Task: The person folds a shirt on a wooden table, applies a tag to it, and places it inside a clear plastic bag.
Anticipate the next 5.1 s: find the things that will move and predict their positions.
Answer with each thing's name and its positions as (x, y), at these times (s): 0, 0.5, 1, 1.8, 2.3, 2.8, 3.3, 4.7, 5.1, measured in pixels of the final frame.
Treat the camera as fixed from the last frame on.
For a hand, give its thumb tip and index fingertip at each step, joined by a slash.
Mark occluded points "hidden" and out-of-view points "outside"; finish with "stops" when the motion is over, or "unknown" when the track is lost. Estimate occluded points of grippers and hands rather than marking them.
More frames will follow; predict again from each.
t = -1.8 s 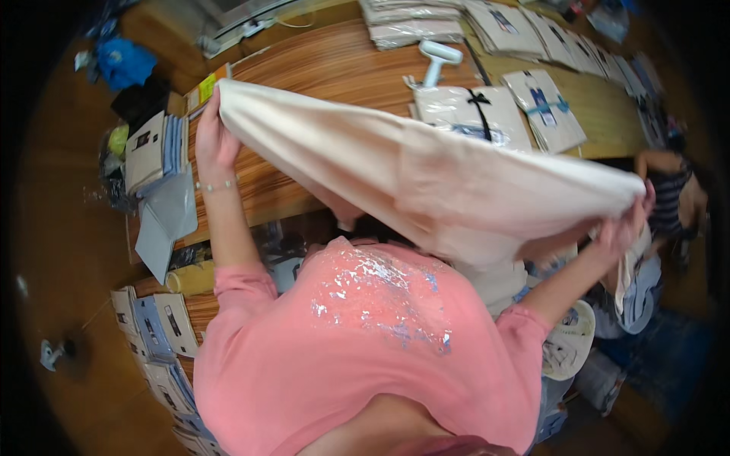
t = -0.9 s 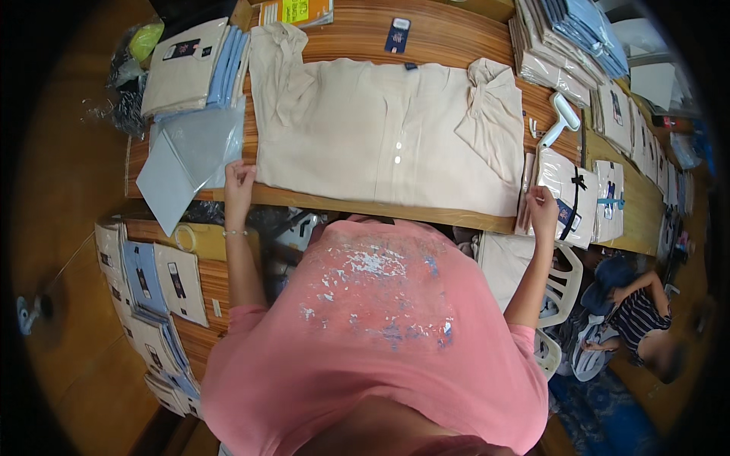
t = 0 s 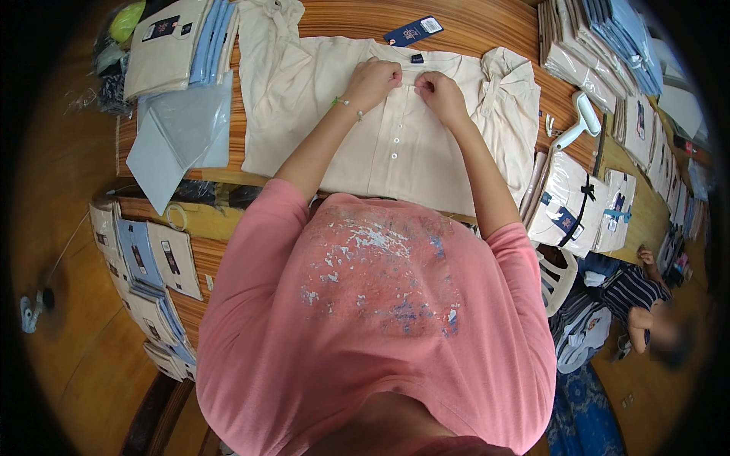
cream button-front shirt: (396, 125) (396, 125) (396, 124) (396, 115) (462, 77) (458, 23) (376, 60) (387, 93) (390, 86)
left hand: (399, 82)/(395, 80) (400, 86)/(396, 82) (401, 86)/(396, 82) (297, 58)/(293, 50) outside outside (295, 108)/(278, 92) (247, 47)/(245, 38) (256, 44)/(251, 31)
right hand: (418, 89)/(420, 86) (418, 87)/(417, 85) (417, 87)/(418, 83) (507, 93)/(514, 84) (658, 148)/(661, 146) (521, 185)/(521, 143) (454, 114)/(464, 94) (488, 107)/(501, 90) (499, 110)/(511, 94)

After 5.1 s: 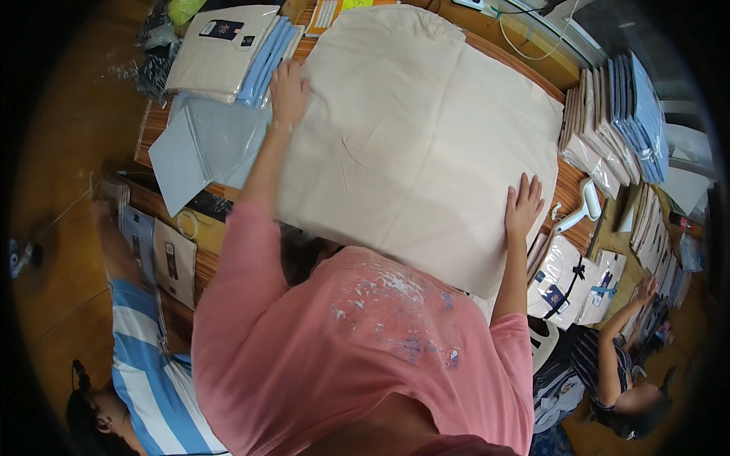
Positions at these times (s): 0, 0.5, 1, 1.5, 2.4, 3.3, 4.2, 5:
cream button-front shirt: (420, 150) (415, 151) (409, 155) (388, 194) (388, 194) (388, 194) (388, 194) (420, 167)
thin cardboard insert sheet: (178, 162) (178, 162) (178, 162) (177, 164) (364, 185) (344, 136) (333, 137) (336, 139)
left hand: (305, 78)/(303, 63) (318, 101)/(312, 79) (315, 145)/(312, 125) (205, 170)/(191, 173) (267, 171)/(281, 166) (270, 157)/(247, 145) (322, 177)/(311, 156) (325, 181)/(315, 159)
right hand: (512, 189)/(526, 174) (519, 175)/(534, 163) (500, 214)/(521, 202) (510, 221)/(532, 208) (443, 188)/(449, 151) (392, 164)/(396, 144) (373, 161)/(378, 150) (523, 174)/(541, 166)

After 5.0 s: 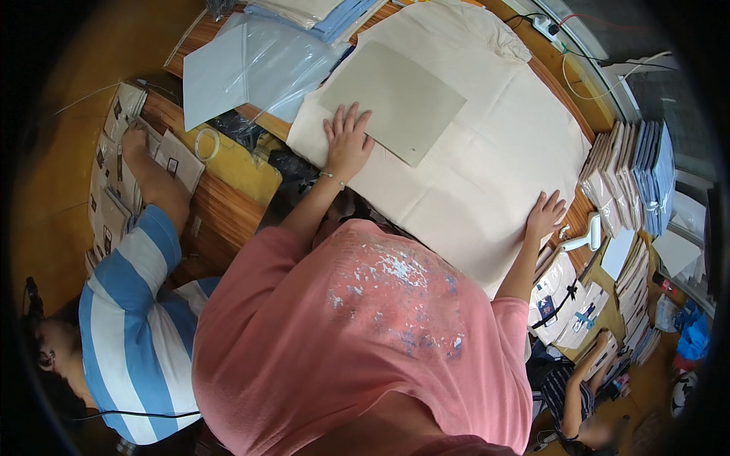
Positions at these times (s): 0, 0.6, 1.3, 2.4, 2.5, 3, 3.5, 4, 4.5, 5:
cream button-front shirt: (462, 154) (464, 145) (464, 145) (464, 145) (464, 145) (459, 168) (506, 207) (483, 148) (494, 139) (490, 145)
left hand: (368, 137)/(367, 112) (371, 139)/(369, 113) (370, 140)/(367, 114) (367, 157)/(365, 133) (352, 214)/(347, 209) (361, 176)/(371, 178) (342, 147)/(334, 131) (452, 122)/(460, 113) (452, 115)/(454, 109) (445, 120)/(450, 114)
right hand: (543, 194)/(559, 192) (453, 144)/(459, 131) (433, 140)/(454, 122) (450, 158)/(460, 140) (454, 220)/(458, 211) (484, 298)/(490, 290) (505, 297)/(505, 288) (557, 239)/(556, 230) (557, 229)/(559, 222) (508, 225)/(527, 219)

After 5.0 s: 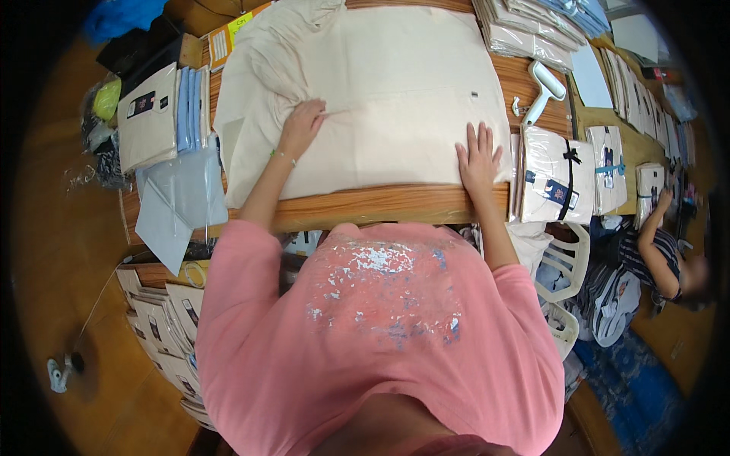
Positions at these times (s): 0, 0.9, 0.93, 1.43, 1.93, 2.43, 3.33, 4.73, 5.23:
cream button-front shirt: (365, 105) (344, 119) (345, 120) (321, 128) (356, 133) (362, 131) (369, 144) (359, 160) (355, 161)
left hand: (324, 116)/(323, 108) (280, 146)/(259, 129) (279, 147)/(258, 130) (264, 144)/(251, 131) (259, 179)/(268, 169) (219, 208)/(209, 207) (223, 119)/(228, 114) (326, 207)/(325, 191) (305, 160)/(308, 181)
right hand: (459, 146)/(472, 126) (281, 48)/(287, 42) (285, 33)/(289, 29) (317, 7)/(313, 6) (468, 158)/(462, 153) (478, 148)/(473, 143) (536, 120)/(535, 112) (279, 89)/(284, 79) (284, 251)/(266, 244)

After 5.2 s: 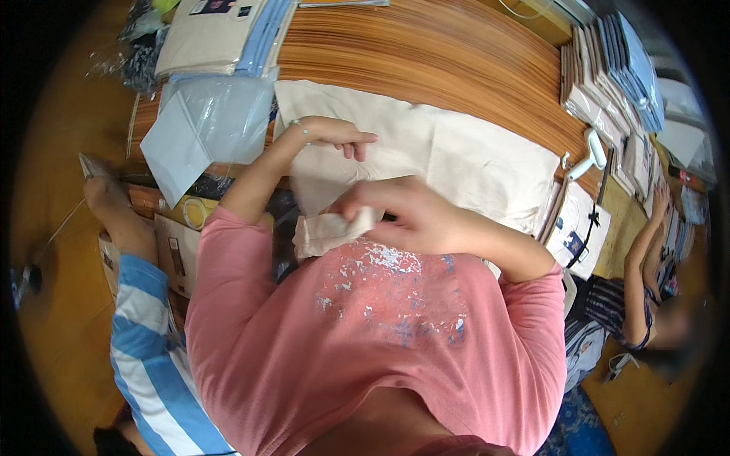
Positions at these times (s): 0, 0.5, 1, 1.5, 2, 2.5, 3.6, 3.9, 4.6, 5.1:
cream button-front shirt: (422, 154) (411, 154) (412, 152) (418, 152) (421, 150) (411, 146) (389, 140) (388, 142) (419, 150) (439, 154)
left hand: (374, 134)/(362, 156) (307, 114)/(296, 109) (342, 121)/(340, 99) (336, 116)/(335, 95) (456, 154)/(469, 128) (473, 178)/(496, 164) (439, 152)/(434, 130) (477, 235)/(477, 184) (445, 208)/(459, 201) (388, 128)/(387, 112)
right hand: (378, 226)/(362, 213) (501, 177)/(506, 173) (513, 172)/(514, 165) (524, 218)/(531, 212) (529, 204)/(543, 196) (527, 194)/(532, 190) (493, 181)/(492, 167) (505, 164)/(494, 142) (505, 184)/(494, 185) (475, 120)/(478, 113)

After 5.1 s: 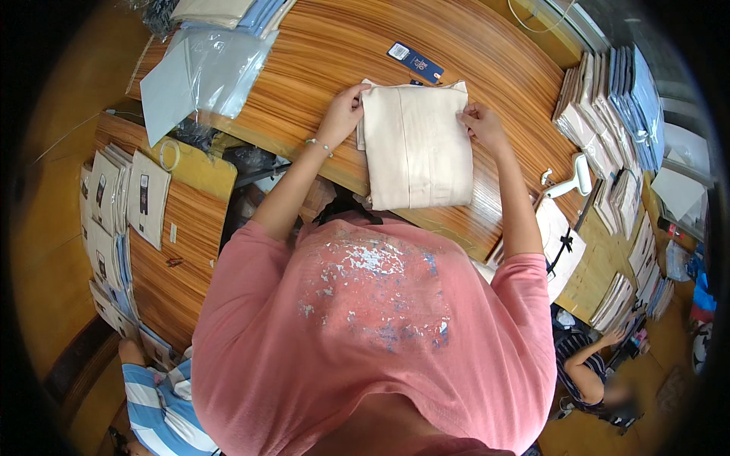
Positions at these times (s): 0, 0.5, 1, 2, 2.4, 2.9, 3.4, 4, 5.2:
left hand: (366, 105)/(369, 90) (359, 93)/(362, 85) (357, 93)/(364, 87) (357, 91)/(363, 85) (356, 98)/(359, 103) (375, 137)/(369, 138) (375, 131)/(371, 136) (377, 129)/(370, 128) (388, 96)/(381, 95)
right hand: (456, 115)/(462, 111) (460, 102)/(459, 107) (467, 107)/(459, 98) (465, 104)/(466, 83) (477, 106)/(474, 97) (473, 123)/(469, 120) (472, 117)/(467, 117) (474, 114)/(471, 114) (457, 87)/(460, 87)

